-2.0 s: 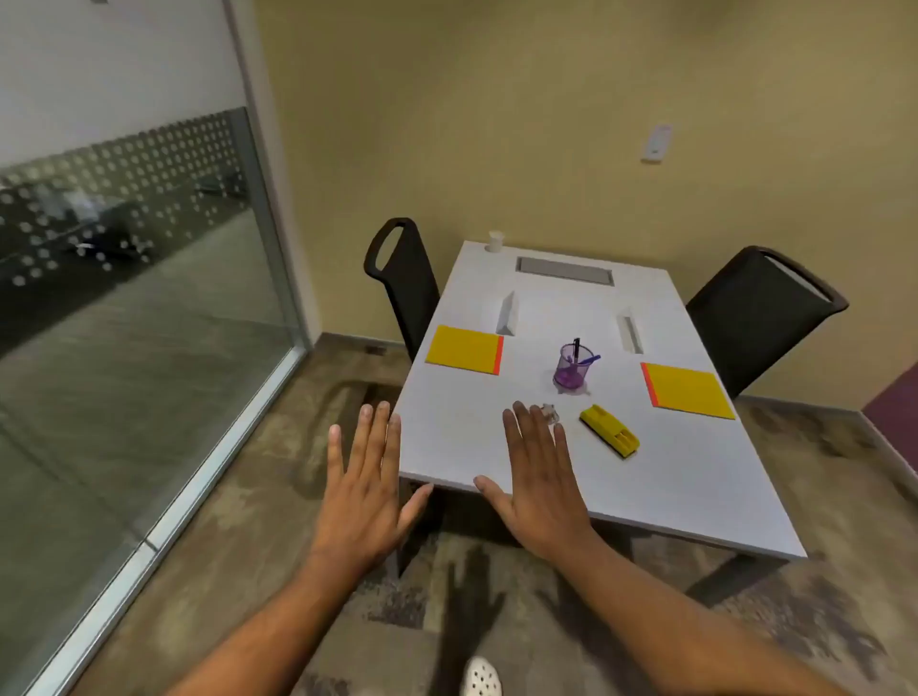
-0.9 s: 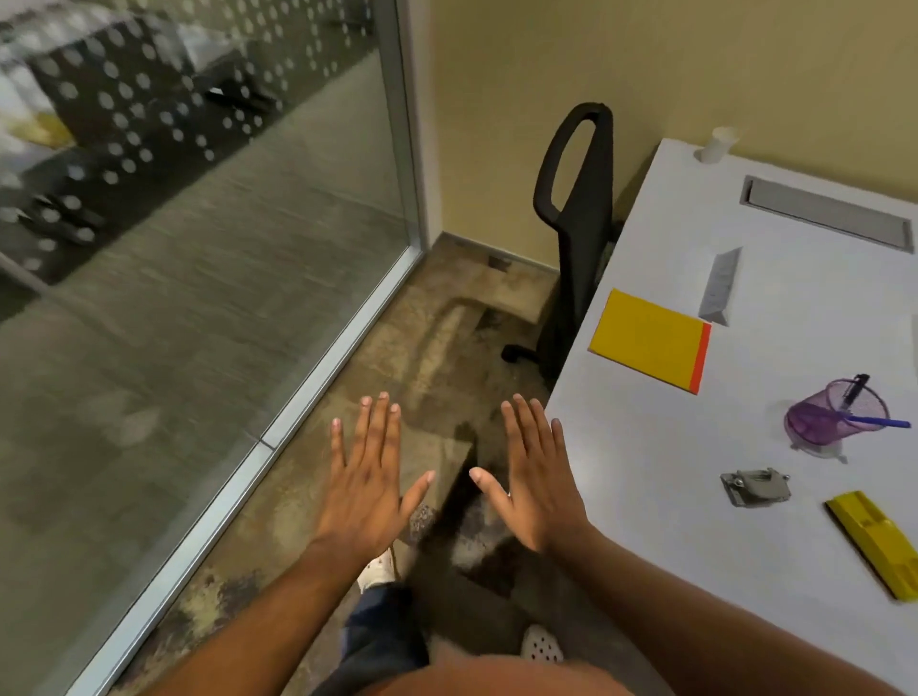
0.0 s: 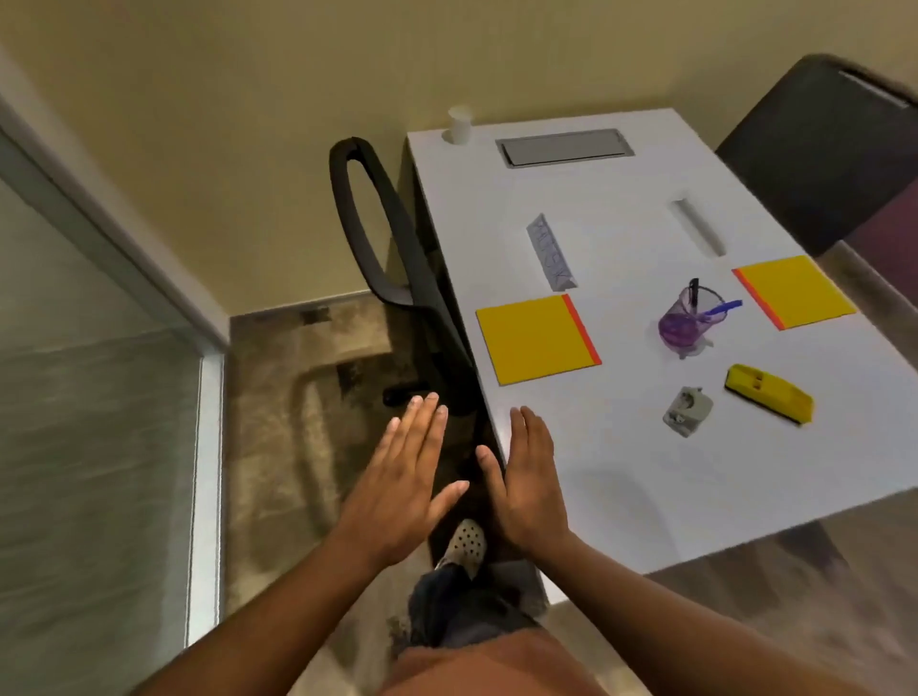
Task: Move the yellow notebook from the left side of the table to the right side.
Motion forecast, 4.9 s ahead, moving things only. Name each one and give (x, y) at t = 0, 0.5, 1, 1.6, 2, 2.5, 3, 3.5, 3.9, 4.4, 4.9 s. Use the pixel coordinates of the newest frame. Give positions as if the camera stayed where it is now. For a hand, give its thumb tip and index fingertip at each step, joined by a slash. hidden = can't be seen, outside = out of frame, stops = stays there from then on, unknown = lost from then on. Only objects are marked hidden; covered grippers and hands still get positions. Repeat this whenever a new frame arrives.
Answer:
yellow notebook with red binding: (538, 339) (538, 339) (538, 339) (535, 339) (544, 344) (607, 475) outside outside outside outside outside
left hand: (464, 481)/(439, 409) (544, 339)/(537, 295) (530, 301)/(527, 294) (531, 305)/(518, 304) (553, 302)/(544, 314) (628, 412)/(626, 428) outside outside outside outside outside
right hand: (486, 446)/(517, 408) (542, 363)/(554, 363) (555, 360)/(554, 367) (560, 369)/(547, 361) (570, 374)/(555, 376) (597, 522)/(597, 522) outside outside outside outside outside

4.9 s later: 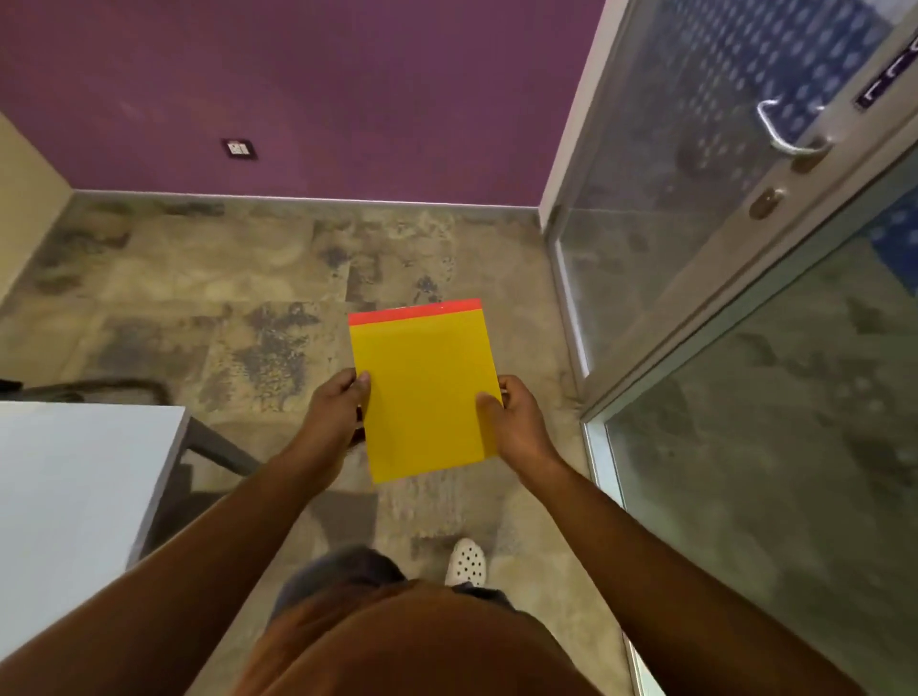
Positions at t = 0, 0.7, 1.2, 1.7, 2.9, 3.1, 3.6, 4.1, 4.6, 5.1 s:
yellow notebook with red binding: (426, 390) (270, 196) (132, 147) outside outside outside outside outside outside outside
left hand: (364, 374)/(383, 375) (218, 202)/(236, 200) (81, 154)/(100, 153) outside outside outside outside outside outside outside
right hand: (483, 393)/(478, 392) (310, 179)/(312, 187) (165, 122)/(175, 135) (7, 71)/(17, 76) outside outside outside outside outside outside

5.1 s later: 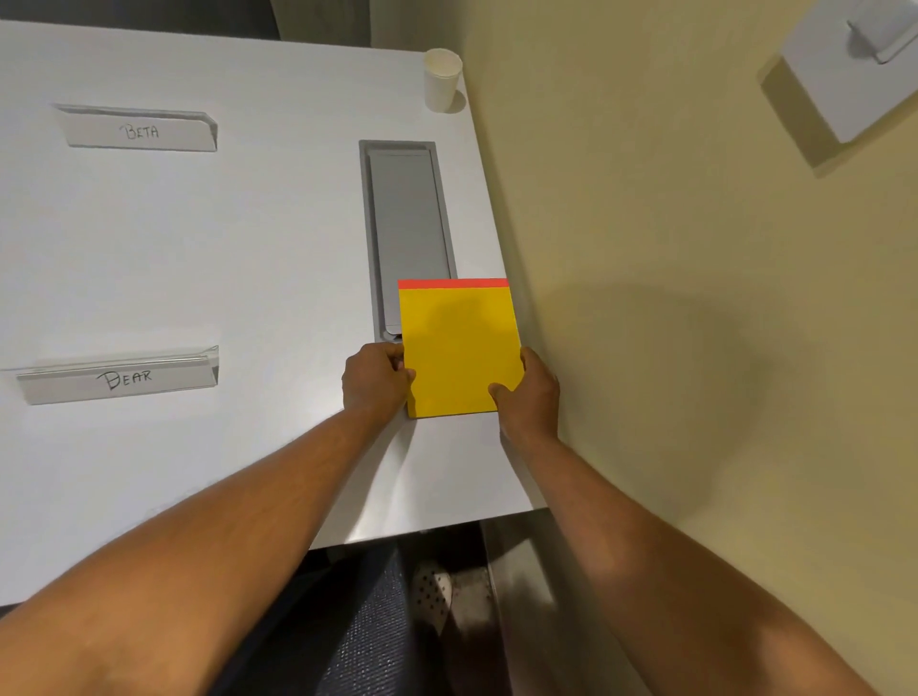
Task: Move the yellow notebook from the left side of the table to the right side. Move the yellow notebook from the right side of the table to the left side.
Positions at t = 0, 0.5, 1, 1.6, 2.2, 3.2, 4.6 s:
left hand: (408, 372)/(407, 363) (414, 379)/(402, 384) (324, 483)/(303, 403) outside unknown
right hand: (490, 385)/(526, 352) (495, 387)/(528, 353) (360, 455)/(391, 382) outside unknown

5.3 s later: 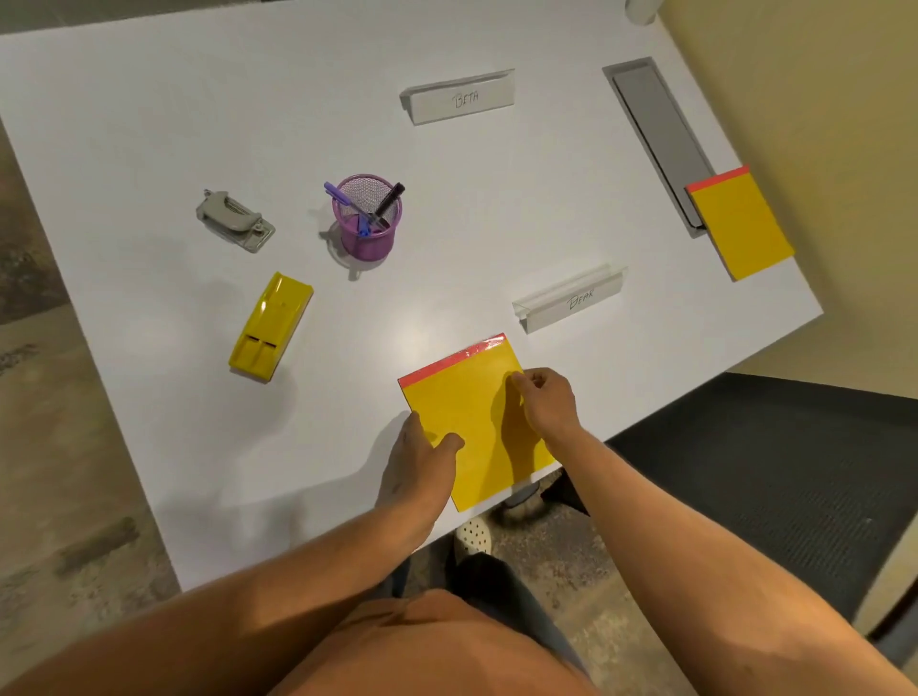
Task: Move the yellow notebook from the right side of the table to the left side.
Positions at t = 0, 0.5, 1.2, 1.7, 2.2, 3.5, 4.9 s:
yellow notebook with red binding: (479, 419) (505, 453) outside outside outside outside (723, 226)
left hand: (456, 429)/(432, 409) (454, 426)/(456, 429) outside/(721, 693) outside outside outside (733, 239)/(724, 227)
right hand: (514, 371)/(519, 383) (566, 420)/(558, 435) outside outside outside outside (793, 230)/(806, 220)

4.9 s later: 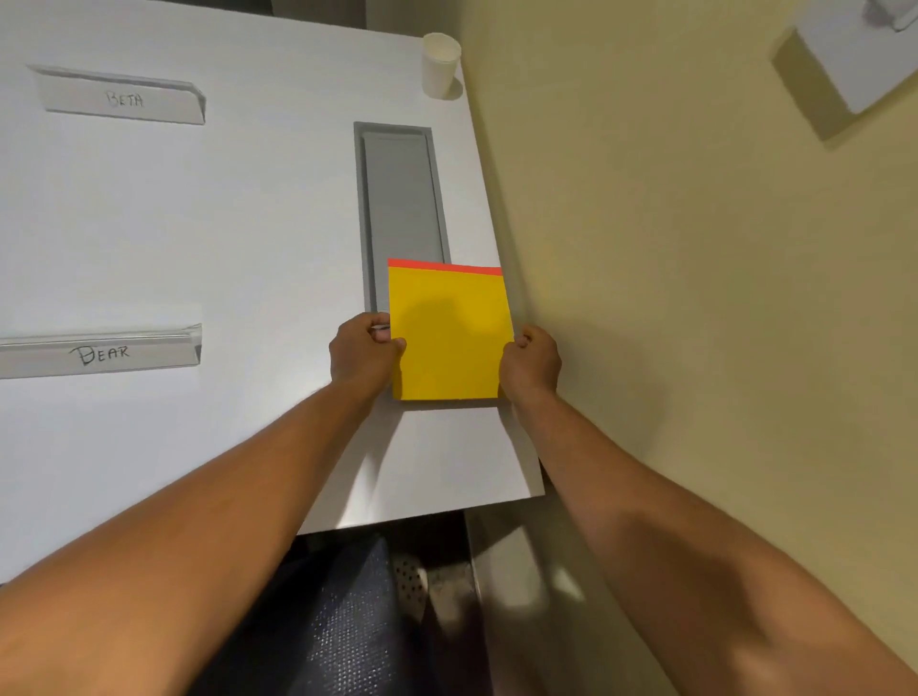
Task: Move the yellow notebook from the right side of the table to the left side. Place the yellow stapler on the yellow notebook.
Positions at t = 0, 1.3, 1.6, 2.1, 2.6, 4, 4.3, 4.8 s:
left hand: (398, 340)/(394, 323) (404, 365)/(391, 344) (358, 400)/(342, 345) outside unknown
right hand: (520, 359)/(515, 344) (516, 363)/(530, 337) (411, 405)/(424, 353) outside unknown

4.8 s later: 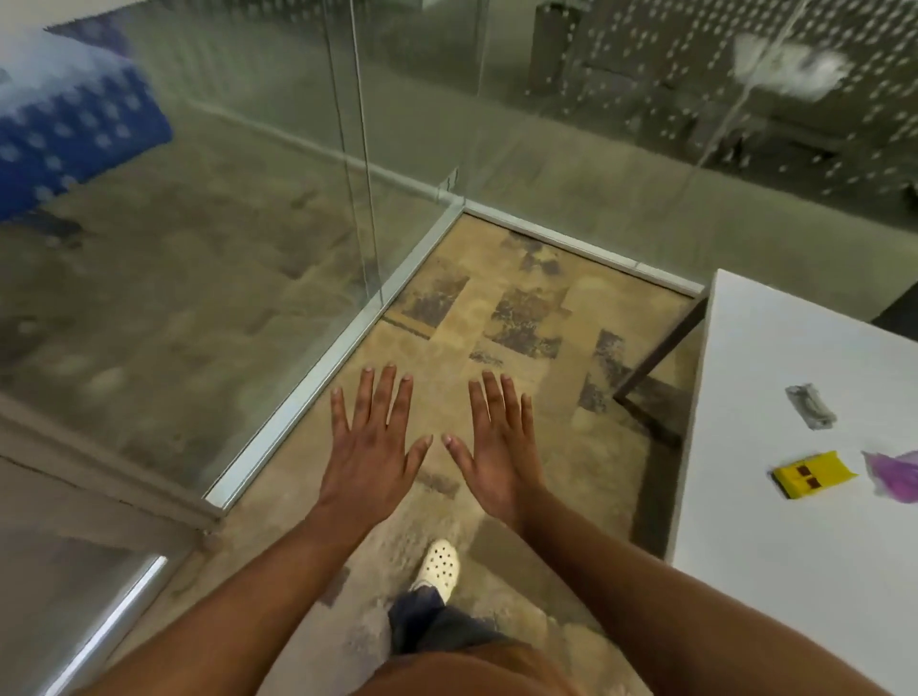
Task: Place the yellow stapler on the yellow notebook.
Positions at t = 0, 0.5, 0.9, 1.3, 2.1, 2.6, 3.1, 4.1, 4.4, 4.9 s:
yellow stapler: (812, 475) (812, 475) (812, 475) (812, 475) (812, 475) (812, 475) (813, 476) (848, 462) (804, 490) (610, 568)
left hand: (425, 434)/(401, 377) (507, 310)/(499, 267) (578, 263)/(586, 230) (647, 267)/(671, 243) (801, 371)/(840, 372) (864, 441)/(903, 460) (839, 456)/(861, 470) (913, 461)/(903, 491) (864, 489)/(858, 524) (639, 582)/(638, 588)
right hand: (448, 429)/(476, 383) (525, 304)/(557, 284) (591, 268)/(631, 261) (655, 272)/(704, 277) (816, 377)/(862, 416) (823, 457)/(876, 499) (794, 457)/(834, 500) (854, 432)/(869, 471) (809, 461)/(815, 501) (605, 539)/(605, 581)

